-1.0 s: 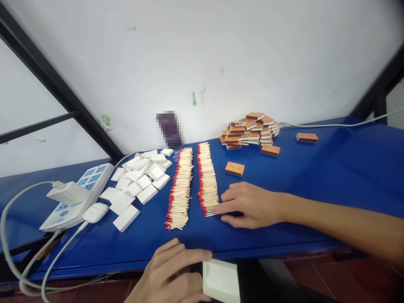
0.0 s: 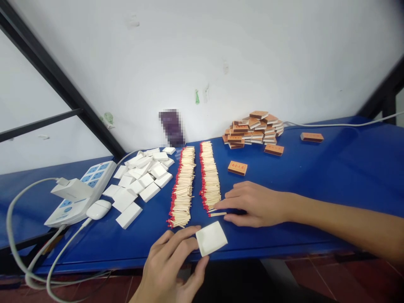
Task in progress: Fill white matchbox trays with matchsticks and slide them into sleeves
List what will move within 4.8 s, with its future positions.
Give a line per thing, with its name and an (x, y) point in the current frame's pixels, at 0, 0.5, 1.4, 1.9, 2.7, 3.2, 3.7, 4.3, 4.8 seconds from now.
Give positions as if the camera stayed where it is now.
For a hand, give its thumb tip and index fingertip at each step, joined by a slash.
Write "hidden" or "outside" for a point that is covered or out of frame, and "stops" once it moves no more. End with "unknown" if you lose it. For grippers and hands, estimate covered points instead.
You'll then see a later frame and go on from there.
left hand: (197, 252)/(201, 247) (204, 252)/(210, 241) (205, 253)/(209, 242) (204, 252)/(209, 242) (205, 253)/(210, 244) (205, 252)/(210, 243) (204, 252)/(209, 244) (205, 252)/(210, 243) (204, 254)/(210, 239)
right hand: (226, 220)/(213, 213) (227, 221)/(216, 213) (229, 221)/(216, 217) (232, 225)/(220, 223) (230, 220)/(218, 215) (232, 220)/(221, 216) (234, 212)/(231, 216) (228, 222)/(225, 218) (229, 222)/(225, 221)

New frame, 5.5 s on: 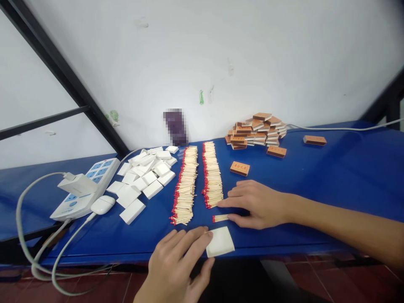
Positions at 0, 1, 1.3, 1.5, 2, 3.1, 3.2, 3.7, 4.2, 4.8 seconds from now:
right hand: (229, 218)/(217, 209) (229, 219)/(217, 213) (230, 216)/(221, 215) (231, 217)/(219, 216) (232, 218)/(221, 216) (233, 211)/(228, 212) (233, 212)/(228, 213) (233, 209)/(224, 213) (234, 210)/(224, 216) (235, 213)/(221, 216)

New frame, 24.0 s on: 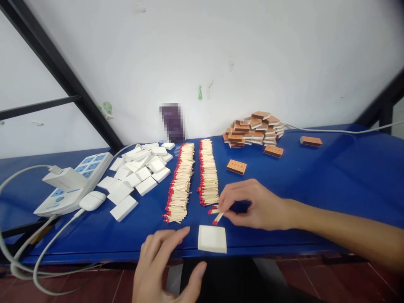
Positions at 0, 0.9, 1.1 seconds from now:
small bunch of red-tipped matchsticks: (218, 214) (209, 243) (211, 245)
right hand: (227, 213)/(225, 220) (217, 237)/(218, 247) (218, 237)/(220, 247)

